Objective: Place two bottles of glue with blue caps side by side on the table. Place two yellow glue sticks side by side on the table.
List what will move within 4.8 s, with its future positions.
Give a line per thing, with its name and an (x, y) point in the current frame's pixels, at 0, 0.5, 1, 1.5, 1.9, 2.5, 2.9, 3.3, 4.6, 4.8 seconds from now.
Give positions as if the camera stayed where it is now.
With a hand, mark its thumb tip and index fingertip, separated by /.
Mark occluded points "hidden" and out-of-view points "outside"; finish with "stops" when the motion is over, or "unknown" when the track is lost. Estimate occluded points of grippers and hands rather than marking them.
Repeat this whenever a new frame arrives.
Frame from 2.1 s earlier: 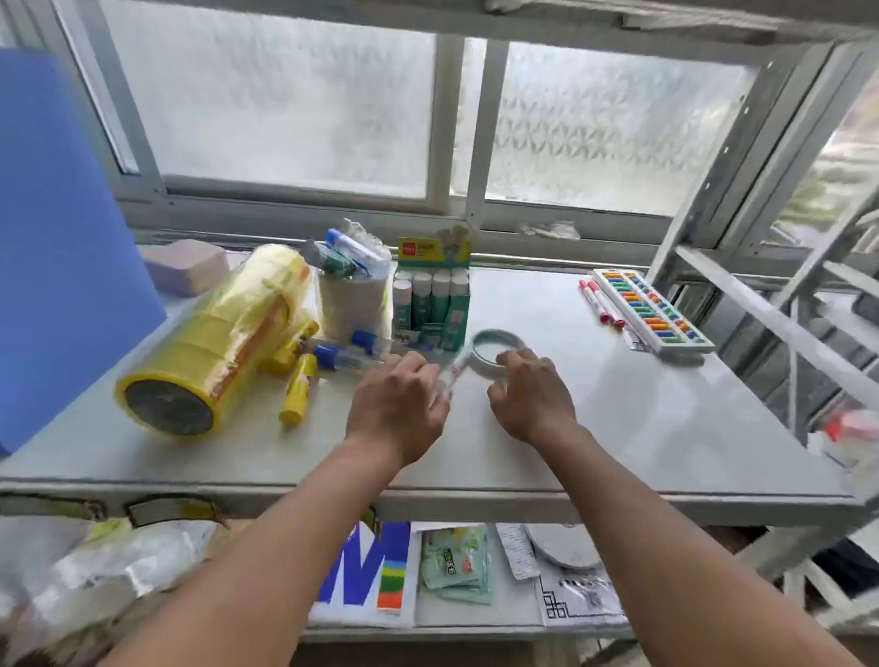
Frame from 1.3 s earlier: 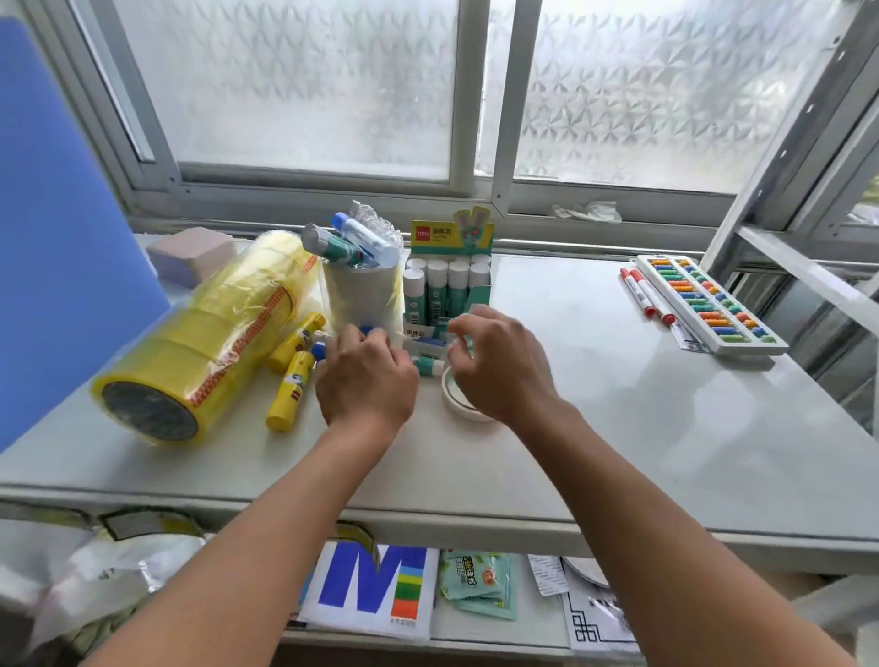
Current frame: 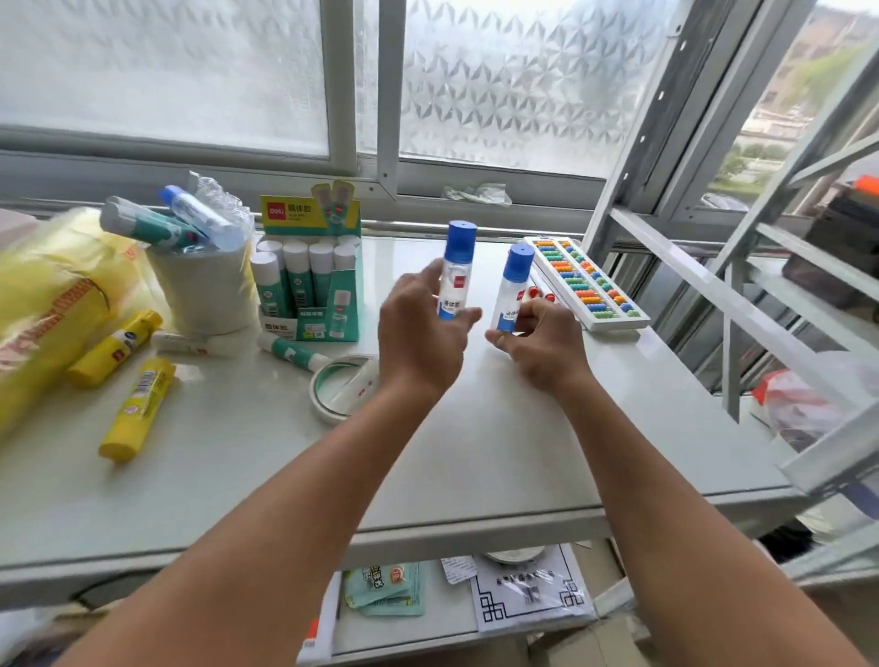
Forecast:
blue-capped glue bottle: (456, 272) (485, 298) (492, 299) stops
yellow glue stick: (137, 408) (137, 408) (137, 408) (137, 408) (277, 380) (344, 320) (435, 303) (458, 315) (444, 318) (449, 317)
yellow glue stick: (115, 348) (115, 348) (115, 348) (115, 348) (134, 342) (163, 333) (360, 291) (416, 304) (418, 316) (426, 314)
left hand: (478, 309)/(450, 269) (497, 340)/(493, 302) (493, 345)/(491, 317) (418, 317)/(400, 297) (168, 332)/(163, 332) (143, 376)/(113, 361) (363, 327)/(348, 328) (415, 335)/(396, 316) (429, 338)/(428, 325) (442, 337)/(433, 328)
right hand: (484, 332)/(505, 319) (488, 343)/(499, 317) (493, 343)/(507, 317) (422, 350)/(447, 346) (194, 390)/(259, 372) (320, 338)/(307, 326) (417, 322)/(415, 308) (448, 328)/(455, 309) (432, 347)/(446, 330) (436, 351)/(447, 340)

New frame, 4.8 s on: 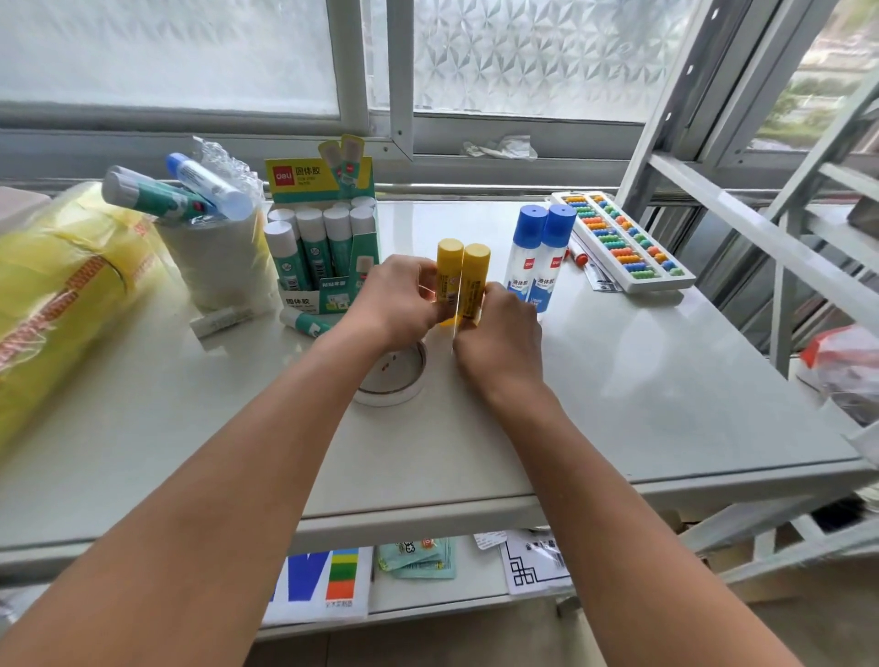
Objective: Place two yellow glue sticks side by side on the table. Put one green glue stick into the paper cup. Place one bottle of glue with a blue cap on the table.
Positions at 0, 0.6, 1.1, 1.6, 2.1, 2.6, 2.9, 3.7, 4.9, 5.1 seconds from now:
blue-capped glue bottle: (209, 186) (209, 186) (209, 186) (209, 186) (209, 186) (209, 186) (209, 186) (182, 108) (628, 274) (601, 267)
green glue stick: (305, 322) (305, 324) (305, 326) (339, 281) (351, 172) (354, 225) hidden hidden (318, 273) (318, 273)
small white glue stick: (221, 320) (221, 320) (217, 322) (254, 331) (249, 323) (243, 336) stops
left hand: (466, 305)/(456, 296) (397, 289)/(374, 276) (225, 321)/(214, 314) (264, 338)/(250, 344) (260, 306)/(240, 305) (123, 183)/(87, 182) (158, 181)/(116, 170) (163, 138)/(151, 142) (568, 308)/(541, 282) (491, 266)/(482, 261)
right hand: (460, 320)/(472, 308) (457, 320)/(483, 298) (313, 339)/(322, 319) (340, 308)/(341, 277) (338, 183)/(356, 134) (344, 210)/(359, 229) (341, 214)/(358, 212) (234, 167)/(239, 185) (584, 321)/(595, 284) (574, 309)/(583, 281)

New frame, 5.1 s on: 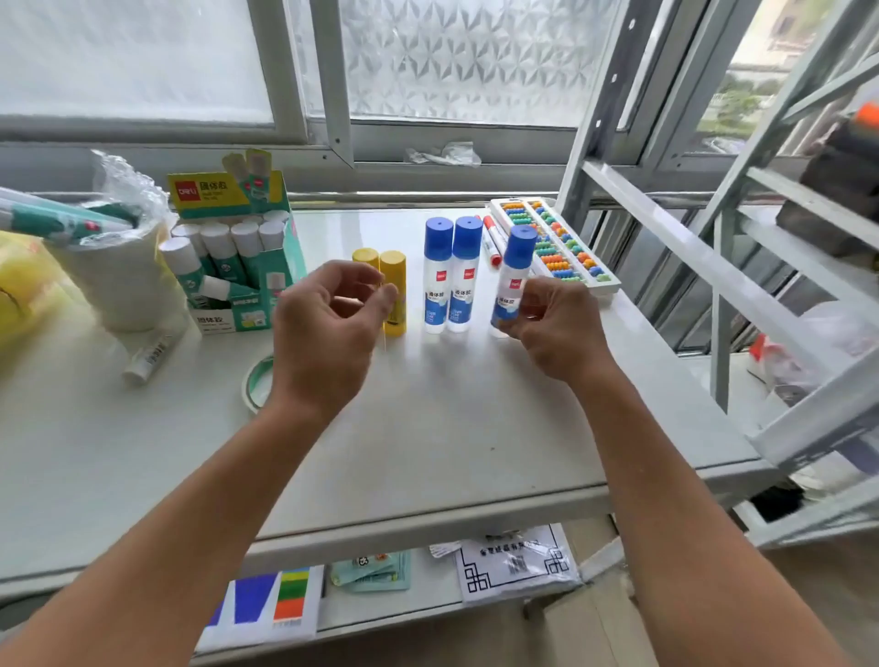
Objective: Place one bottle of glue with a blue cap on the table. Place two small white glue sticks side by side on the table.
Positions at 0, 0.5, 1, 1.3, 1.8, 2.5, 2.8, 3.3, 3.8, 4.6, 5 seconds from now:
blue-capped glue bottle: (512, 278) (482, 271) stops
small white glue stick: (300, 371) (300, 371) (316, 375) (308, 318) (311, 315) (331, 307) (327, 301) (324, 312) (314, 305) (354, 353) (317, 308)
small white glue stick: (150, 356) (150, 356) (150, 356) (168, 344) (202, 321) (307, 308) (309, 305) (255, 290) (295, 299) (283, 350) (296, 304)
left hand: (390, 281)/(381, 277) (267, 316)/(269, 317) (286, 371)/(279, 378) (178, 298)/(152, 297) (190, 358)/(190, 354) (320, 335)/(305, 323) (320, 327)/(305, 328) (274, 298)/(256, 282) (313, 313)/(298, 288) (263, 359)/(255, 363) (306, 313)/(296, 302)
right hand: (492, 320)/(503, 291) (495, 312)/(520, 280) (317, 375)/(302, 353) (310, 309)/(316, 282) (313, 294)/(310, 268) (322, 329)/(345, 317) (318, 324)/(339, 311) (333, 303)/(357, 286) (308, 306)/(335, 272) (385, 373)/(389, 350) (327, 336)/(339, 322)

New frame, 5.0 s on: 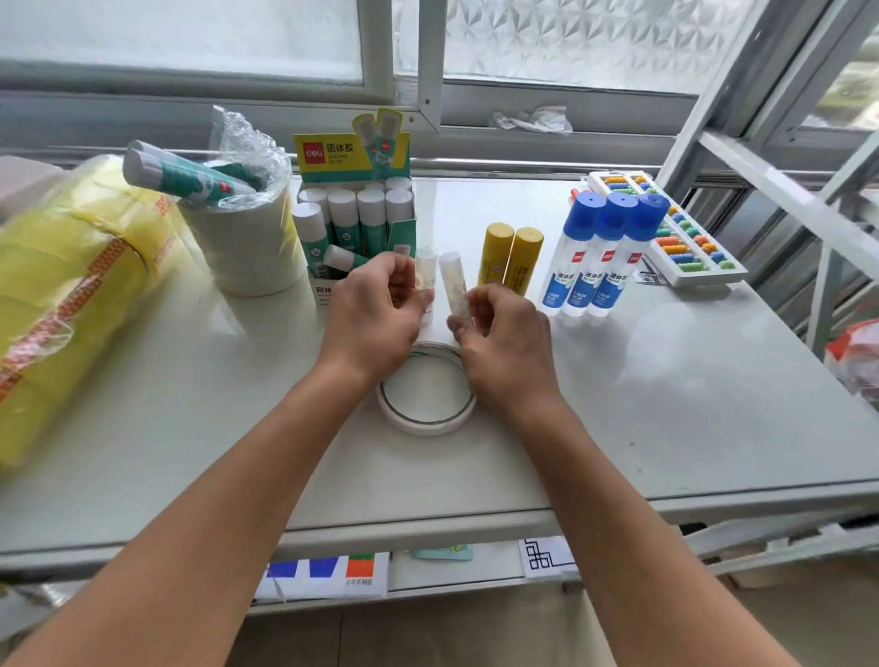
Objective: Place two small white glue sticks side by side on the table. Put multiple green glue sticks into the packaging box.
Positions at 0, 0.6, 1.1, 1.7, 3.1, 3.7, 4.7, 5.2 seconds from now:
green glue stick: (350, 261) (350, 261) (350, 261) (342, 259) (371, 211) (394, 207) hidden hidden
green glue stick: (180, 176) (180, 176) (180, 176) (180, 176) (180, 176) (180, 176) (285, 137) (276, 192)
small white glue stick: (455, 286) (459, 279) (461, 269) (449, 290) stops
small white glue stick: (424, 279) (438, 274) (440, 270) (431, 286) stops
left hand: (431, 289)/(419, 277) (442, 295)/(431, 292) (438, 291)/(430, 289) (355, 241)/(330, 243) (253, 242)/(260, 234) (335, 243)/(305, 190) (290, 56)/(256, 54) (262, 128)/(236, 129)
right hand: (450, 315)/(461, 301) (444, 298)/(461, 300) (449, 293)/(470, 293) (444, 293)/(457, 296) (367, 207)/(391, 169) (390, 193)/(390, 189) (379, 195)/(384, 170) (354, 250)/(352, 232)

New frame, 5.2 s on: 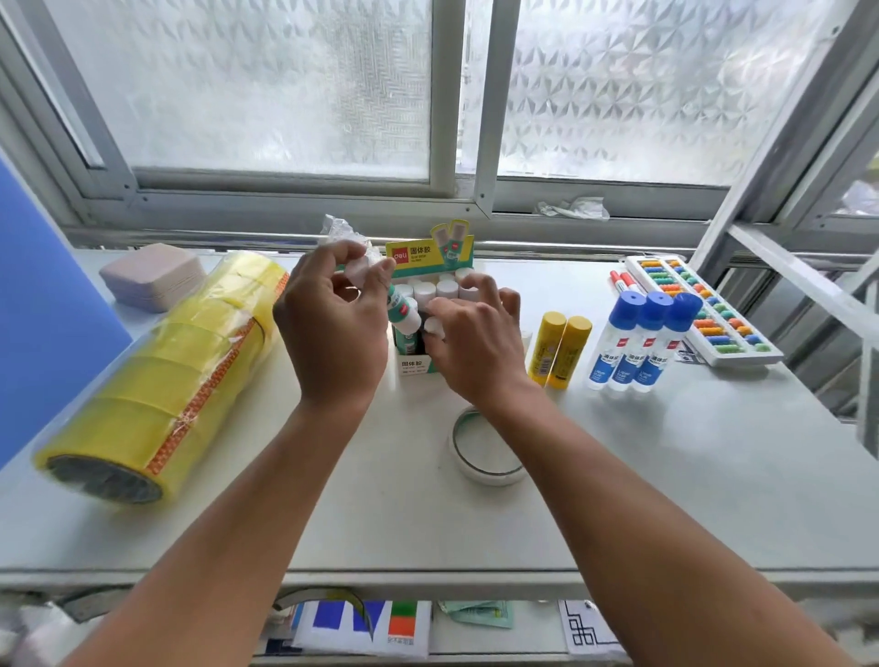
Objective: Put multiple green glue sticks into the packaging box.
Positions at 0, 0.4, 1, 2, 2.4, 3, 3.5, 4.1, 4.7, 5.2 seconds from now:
green glue stick: (390, 296) (437, 303) (451, 307) (441, 315) (449, 303) (447, 306) (428, 313) hidden hidden hidden
green glue stick: hidden (323, 279) (323, 279) (323, 279) (323, 279) (323, 279) (335, 278) (335, 226) (432, 282) (432, 316)
left hand: (388, 254)/(368, 253) (452, 277)/(437, 261) (460, 302)/(459, 293) (444, 342)/(445, 274) (460, 316)/(450, 278) (452, 303)/(443, 288) (292, 251)/(238, 223) (326, 216)/(302, 209) (440, 254)/(429, 243) (444, 307)/(439, 295)
right hand: (433, 331)/(431, 316) (463, 298)/(475, 297) (484, 283)/(484, 304) (475, 305)/(479, 295) (476, 303)/(479, 296) (491, 318)/(477, 291) (493, 324)/(478, 284) (448, 294)/(453, 252) (442, 300)/(443, 270) (491, 320)/(478, 286)

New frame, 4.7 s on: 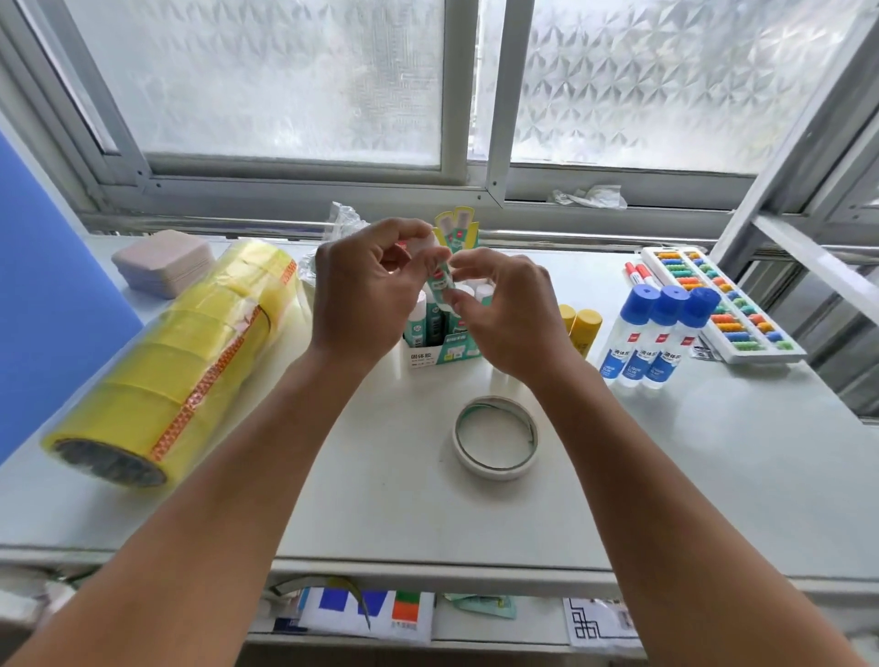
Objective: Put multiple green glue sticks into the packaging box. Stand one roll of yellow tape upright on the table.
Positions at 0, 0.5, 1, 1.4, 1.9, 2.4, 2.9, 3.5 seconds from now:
green glue stick: (435, 272) (436, 307) (433, 314) (441, 333) (441, 333) (441, 333) hidden hidden
thin white tape roll: (494, 437) (494, 437) (494, 437) (494, 437) (494, 437) (474, 435) (324, 260) (333, 288)
wrapped stack of yellow tape rolls: (176, 363) (176, 363) (176, 363) (176, 363) (176, 363) (176, 363) (196, 361) (178, 344)
green and yellow glue stick box: (442, 303) (444, 296) (445, 301) (456, 312) (448, 316) (439, 332) stops
wrapped stack of white tape rolls: (316, 282) (316, 282) (316, 282) (357, 297) (361, 331) (354, 336) stops
left hand: (443, 244)/(432, 232) (449, 298)/(444, 286) (428, 306)/(425, 284) (359, 297)/(344, 279) (362, 331)/(349, 310) (325, 314)/(308, 286) (233, 323)/(154, 307) (228, 331)/(152, 314)
right hand: (447, 291)/(449, 260) (497, 312)/(484, 277) (493, 303)/(485, 291) (510, 319)/(492, 317) (505, 320)/(493, 308) (476, 481)/(496, 460) (339, 290)/(316, 288) (355, 271)/(333, 260)

